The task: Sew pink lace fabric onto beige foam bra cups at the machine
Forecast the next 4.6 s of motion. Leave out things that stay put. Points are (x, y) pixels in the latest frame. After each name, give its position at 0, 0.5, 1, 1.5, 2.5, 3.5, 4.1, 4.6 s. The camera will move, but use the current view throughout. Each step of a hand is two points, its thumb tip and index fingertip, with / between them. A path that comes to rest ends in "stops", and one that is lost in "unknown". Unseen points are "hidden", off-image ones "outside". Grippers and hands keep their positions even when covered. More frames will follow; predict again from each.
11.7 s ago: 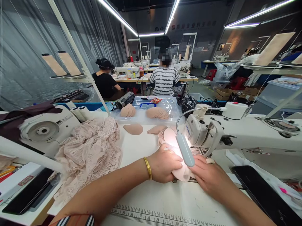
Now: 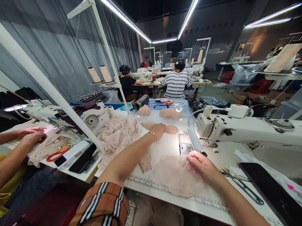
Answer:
pink lace and mesh panel: (177, 176) (177, 175) (186, 178) (185, 174) (186, 154) (188, 155) (188, 155) (179, 143)
beige foam bra cup: (170, 129) (170, 130) (168, 164) (185, 164) (187, 153) (189, 154) (189, 155) (182, 143)
left hand: (167, 132)/(167, 128) (165, 127)/(163, 126) (180, 151)/(180, 143) (177, 162)/(174, 158) (185, 156)/(180, 158) (189, 154)/(189, 154) (189, 151)/(187, 152) (182, 150)/(186, 150)
right hand: (188, 155)/(189, 162) (187, 155)/(187, 162) (191, 152)/(186, 160) (193, 161)/(190, 161) (200, 159)/(191, 159) (200, 157)/(197, 161) (202, 157)/(199, 161) (194, 154)/(192, 154)

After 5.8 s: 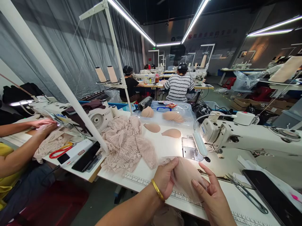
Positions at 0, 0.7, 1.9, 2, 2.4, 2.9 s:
pink lace and mesh panel: (186, 178) (189, 174) (209, 183) (208, 184) (206, 180) (200, 170)
beige foam bra cup: (188, 176) (189, 171) (203, 167) (203, 168) (202, 167) (198, 161)
left hand: (179, 157)/(179, 157) (187, 157)/(187, 157) (195, 181)/(198, 180) (195, 181)/(199, 181) (191, 176)/(194, 176) (187, 163)/(187, 163)
right hand: (195, 176)/(198, 162) (196, 186)/(199, 168) (209, 161)/(200, 161) (209, 161)/(200, 161) (210, 161)/(201, 161) (209, 163)/(206, 170)

